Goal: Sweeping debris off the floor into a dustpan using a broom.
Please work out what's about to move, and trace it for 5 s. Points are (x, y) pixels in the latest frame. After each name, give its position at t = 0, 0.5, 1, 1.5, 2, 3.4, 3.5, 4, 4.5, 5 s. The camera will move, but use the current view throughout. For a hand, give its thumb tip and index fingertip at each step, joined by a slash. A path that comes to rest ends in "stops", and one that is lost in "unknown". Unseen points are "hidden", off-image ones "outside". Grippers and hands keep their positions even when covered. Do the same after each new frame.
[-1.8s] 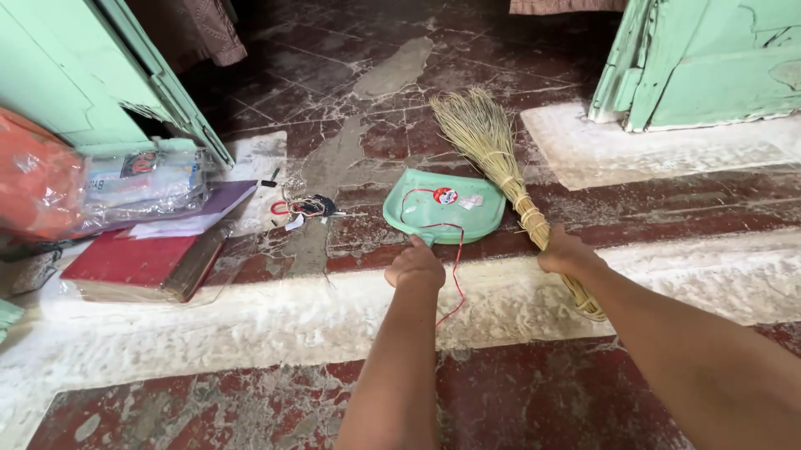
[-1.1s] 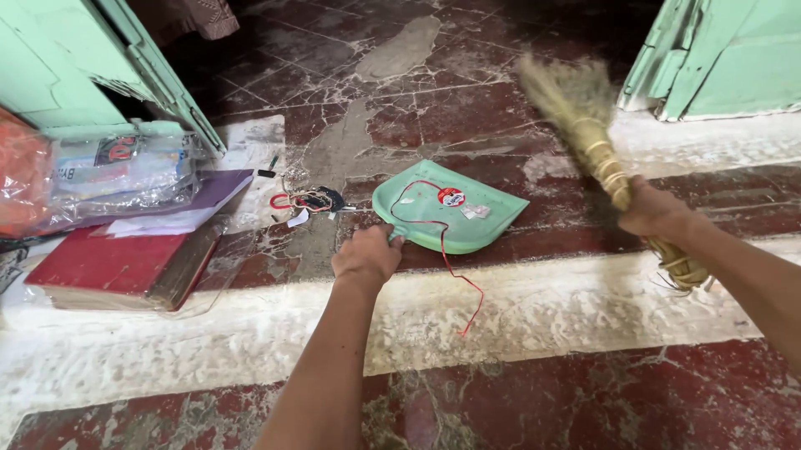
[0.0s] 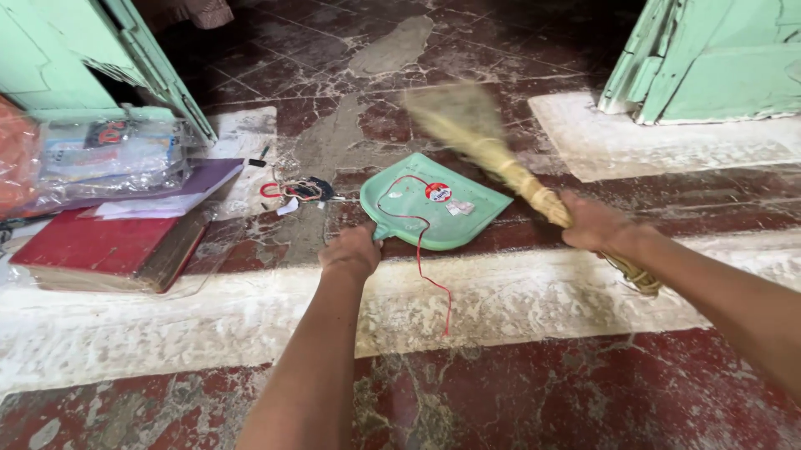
straw hand broom: (513, 175) (581, 119) (497, 158) (538, 146) (534, 212) (570, 122) (580, 145) (390, 165) (509, 117) (485, 167)
green plastic dustpan: (431, 204) (429, 201) (403, 200) (412, 206) (430, 220) (370, 208) (354, 222) (338, 221) (345, 220) (346, 224)
thick red cord: (269, 190) (269, 190) (269, 190) (269, 190) (269, 190) (269, 190) (269, 190) (269, 190) (290, 166) (281, 182)
dark cloth scrap: (318, 189) (318, 189) (318, 189) (318, 189) (318, 189) hidden hidden hidden hidden (297, 187)
left hand: (381, 243)/(374, 232) (379, 231)/(369, 224) (353, 233)/(346, 225) (369, 242)/(358, 228) (382, 260)/(377, 250) (343, 247)/(315, 247) (324, 254)/(297, 255) (304, 250)/(287, 249) (324, 249)/(296, 246) (324, 258)/(297, 256)
right hand: (584, 238)/(570, 204) (668, 212)/(657, 164) (551, 211)/(535, 172) (645, 228)/(631, 177) (617, 273)/(594, 222) (609, 195)/(610, 174) (585, 189)/(597, 170) (468, 206)/(445, 165) (590, 188)/(578, 156) (574, 210)/(555, 166)

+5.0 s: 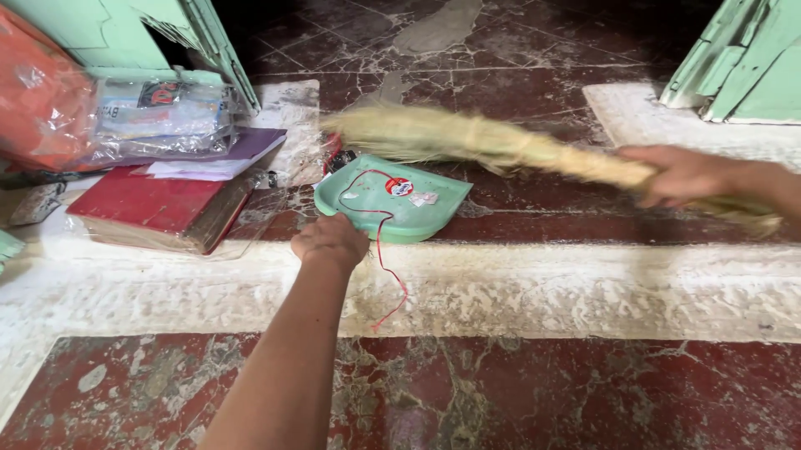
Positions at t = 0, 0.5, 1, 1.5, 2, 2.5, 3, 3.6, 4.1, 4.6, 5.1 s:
straw hand broom: (538, 153) (577, 145) (500, 177) (662, 194) (554, 216) outside (714, 284) outside outside outside outside
green plastic dustpan: (390, 200) (391, 193) (388, 193) (430, 193) (436, 200) (489, 229) (513, 240) (576, 249) (559, 261) (556, 358) (553, 332)
thick red cord: (330, 153) (297, 223) (297, 223) (297, 223) (297, 223) (297, 223) (297, 223) hidden hidden hidden hidden
dark cloth scrap: (342, 160) (339, 176) (339, 176) (339, 176) (339, 176) (339, 176) (339, 176) (339, 176) (339, 176) (339, 176) hidden
left hand: (367, 232)/(339, 228) (367, 226)/(343, 226) (370, 227)/(345, 222) (396, 215)/(368, 214) (395, 220)/(371, 210) (438, 243)/(412, 224) (460, 254)/(440, 229) (521, 262)/(496, 232) (490, 265)/(469, 240) (486, 332)/(470, 305) (487, 320)/(470, 291)
right hand: (632, 204)/(614, 157) (598, 191)/(600, 175) (594, 239)/(579, 182) (668, 252)/(666, 237) (640, 306)/(623, 240) outside outside outside outside outside outside

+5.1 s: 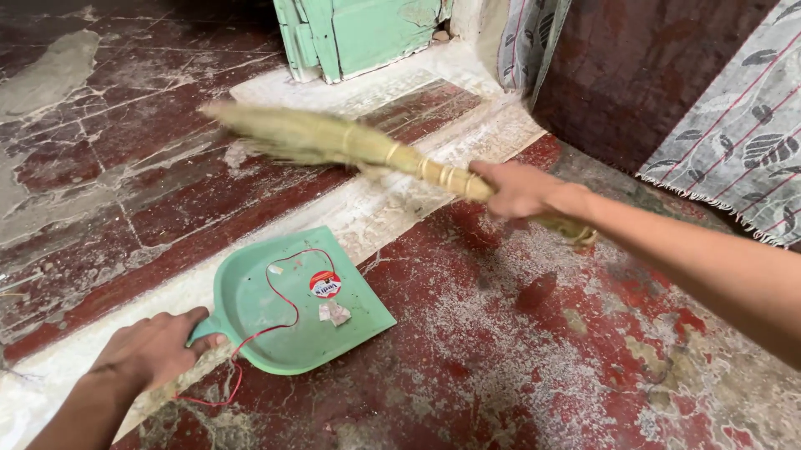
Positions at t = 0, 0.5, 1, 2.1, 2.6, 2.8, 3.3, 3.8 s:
straw hand broom: (400, 159) (491, 127) (445, 137) (403, 164) (447, 125) (452, 148) (356, 172) (494, 141)
green plastic dustpan: (298, 301) (308, 299) (322, 283) (345, 267) stops
left hand: (225, 335)/(206, 318) (229, 334)/(212, 325) (253, 315)/(235, 304) (280, 297)/(265, 288) (274, 306)/(265, 285) (274, 308)/(266, 290) (280, 302)/(262, 286) (273, 307)/(259, 295)
right hand: (488, 209)/(469, 188) (506, 175)/(515, 156) (475, 189)/(475, 165) (448, 222)/(447, 187) (490, 193)/(485, 171) (485, 207)/(483, 191) (453, 229)/(429, 184) (524, 190)/(527, 175)

